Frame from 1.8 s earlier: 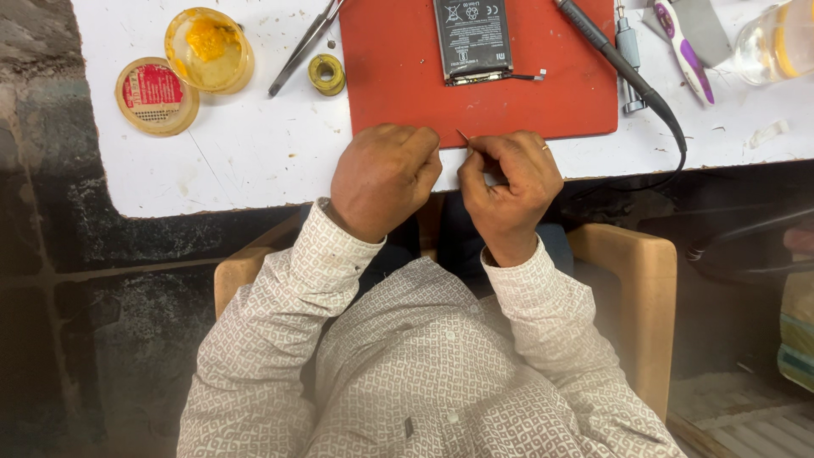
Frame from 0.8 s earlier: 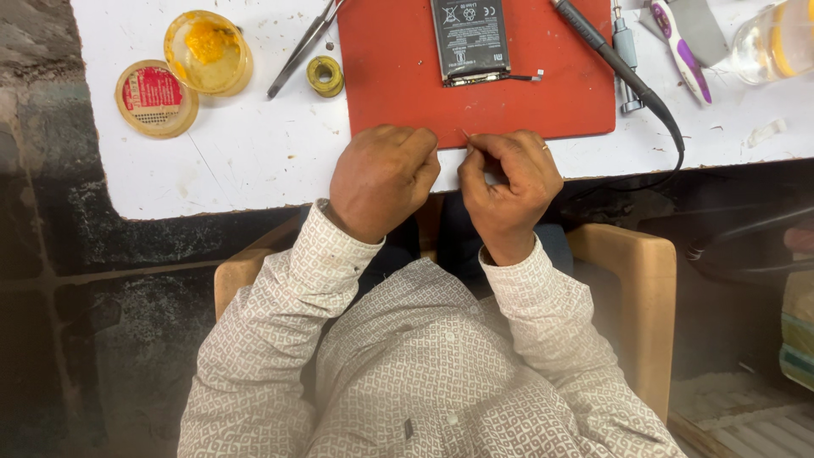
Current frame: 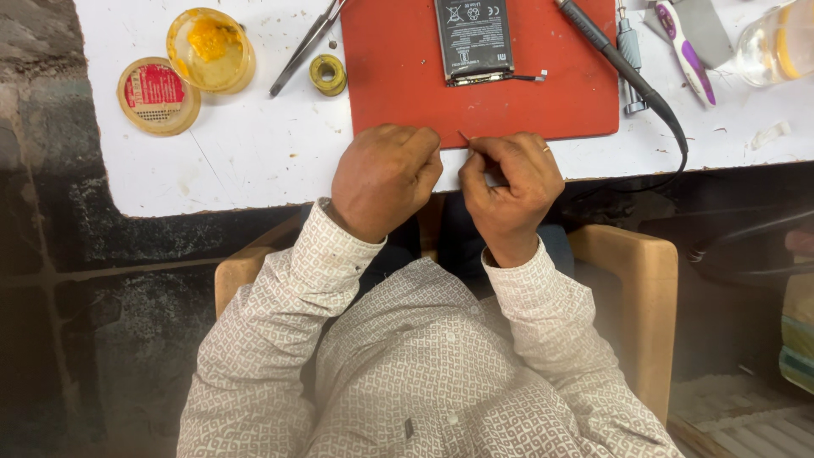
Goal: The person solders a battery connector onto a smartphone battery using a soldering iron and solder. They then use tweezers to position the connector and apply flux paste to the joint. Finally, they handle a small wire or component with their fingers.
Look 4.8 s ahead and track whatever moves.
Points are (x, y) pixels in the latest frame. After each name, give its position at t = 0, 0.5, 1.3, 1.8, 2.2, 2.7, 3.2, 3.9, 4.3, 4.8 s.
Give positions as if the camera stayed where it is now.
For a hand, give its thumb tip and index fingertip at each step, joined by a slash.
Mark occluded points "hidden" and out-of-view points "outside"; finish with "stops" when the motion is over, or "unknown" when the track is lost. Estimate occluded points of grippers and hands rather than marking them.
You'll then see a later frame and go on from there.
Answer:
small thin metal blade: (466, 137) (468, 132) (465, 138) (469, 133) (466, 136) (511, 113) (478, 153) (483, 151) (486, 150) (482, 139)
left hand: (432, 153)/(423, 158) (432, 153)/(423, 158) (434, 153)/(424, 158) (434, 152)/(422, 158) (433, 153)/(423, 159) (436, 144)/(430, 150) (456, 174)/(453, 180) (496, 214)/(516, 196) (464, 162)/(482, 136) (488, 207)/(526, 189)
right hand: (478, 151)/(474, 141) (482, 145)/(481, 138) (477, 148)/(475, 140) (481, 146)/(480, 138) (481, 148)/(478, 143) (516, 133)/(510, 124) (472, 173)/(479, 164) (538, 140)/(526, 148) (507, 146)/(501, 159) (508, 142)/(498, 151)

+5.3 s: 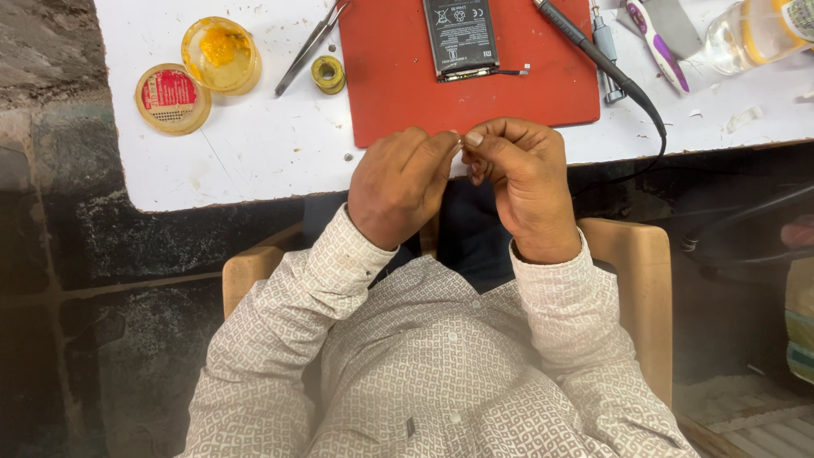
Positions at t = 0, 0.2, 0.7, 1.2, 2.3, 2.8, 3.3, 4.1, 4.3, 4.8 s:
small thin metal blade: (462, 139) (455, 132) (485, 112) (452, 128) (447, 126) (448, 128) (446, 126) (448, 124) (447, 123) (487, 108)
left hand: (452, 151)/(452, 135) (448, 144)/(442, 141) (425, 136)/(419, 139) (426, 140)/(419, 144) stops
right hand: (478, 134)/(471, 141) (468, 131)/(463, 134) (486, 132)/(484, 123) (464, 135)/(465, 127) (459, 134)/(457, 127) (457, 133)/(456, 125) (458, 136)/(454, 126) (459, 131)/(456, 122) (458, 133)/(454, 123) (488, 117)/(490, 110)

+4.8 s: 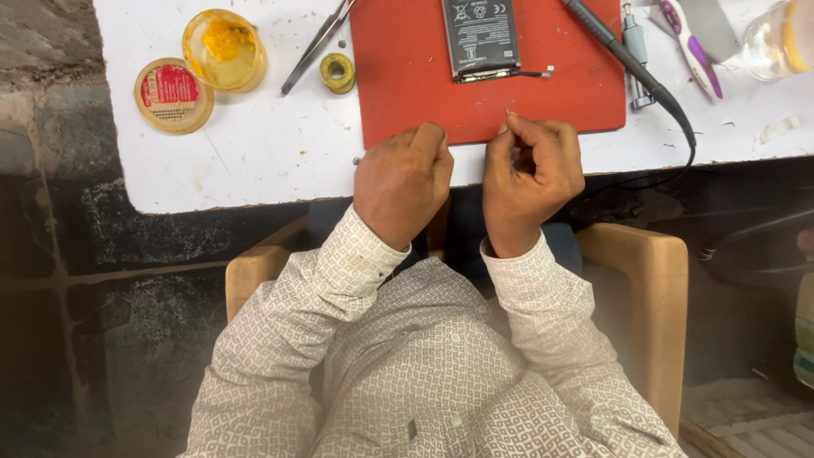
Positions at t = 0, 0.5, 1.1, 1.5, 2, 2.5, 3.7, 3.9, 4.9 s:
small thin metal blade: (507, 112) (464, 131) (464, 132) (464, 131) (463, 131) (462, 132) (465, 132) (464, 132) (474, 129)
right hand: (507, 121)/(510, 115) (474, 138)/(474, 133) (476, 140)/(474, 135) (475, 140)/(473, 132) (473, 139)/(470, 131) (473, 140)/(473, 132) (475, 141)/(474, 132) (476, 141)/(475, 131) (485, 140)/(486, 137)

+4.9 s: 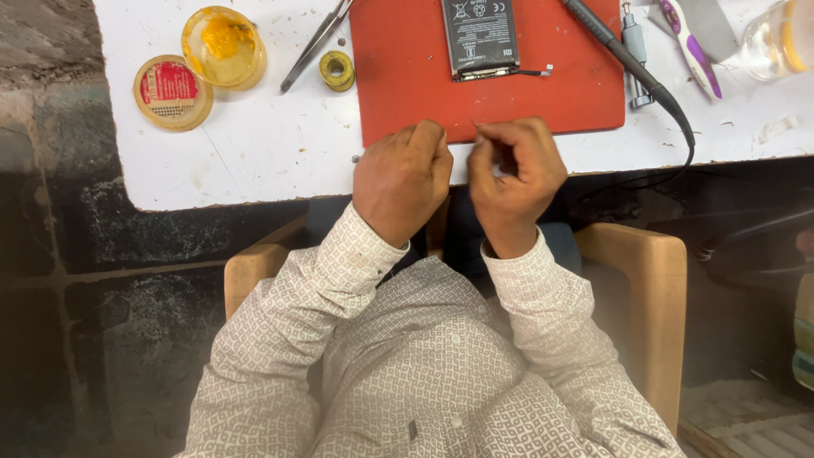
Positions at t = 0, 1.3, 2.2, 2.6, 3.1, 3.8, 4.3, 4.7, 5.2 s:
small thin metal blade: (474, 125) (521, 109) (475, 120) (504, 101) (488, 123) (468, 124) (463, 122) stops
left hand: (442, 140)/(433, 145) (407, 106)/(404, 112) (464, 143)/(459, 134) (446, 133)/(440, 131) (440, 133)/(431, 136) (441, 138)/(430, 145) stops
right hand: (485, 136)/(487, 133) (534, 122)/(532, 124) (491, 127)/(488, 126) (510, 111)/(508, 111) (497, 130)/(499, 113) (477, 132)/(479, 124) stops

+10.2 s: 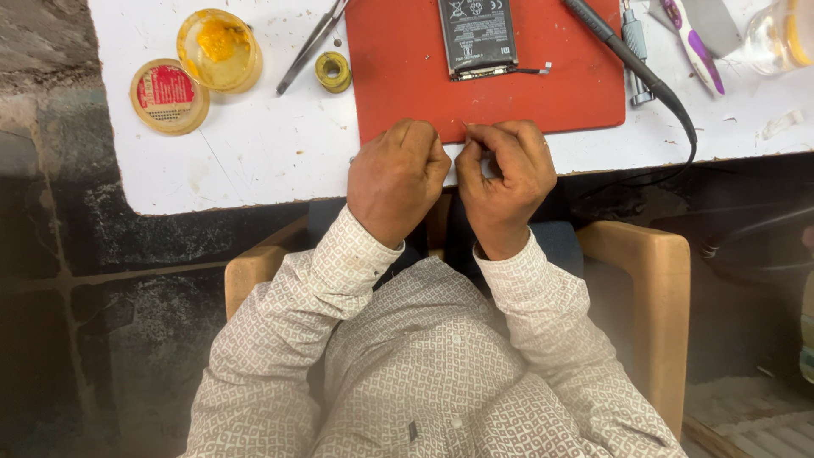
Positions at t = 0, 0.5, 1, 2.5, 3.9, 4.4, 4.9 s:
small thin metal blade: (466, 125) (464, 125) (463, 124) (467, 122) (458, 127) (459, 126) (511, 104)
left hand: (436, 145)/(425, 149) (439, 146)/(426, 151) (436, 144)/(425, 151) (440, 147)/(427, 152) (438, 144)/(425, 151) (437, 143)/(424, 149) (431, 127)/(428, 136)
right hand: (474, 138)/(474, 126) (474, 136)/(473, 126) (474, 135)/(473, 125) (476, 134)/(478, 124) (470, 140)/(470, 130) (470, 137)/(470, 127) (516, 121)/(509, 117)

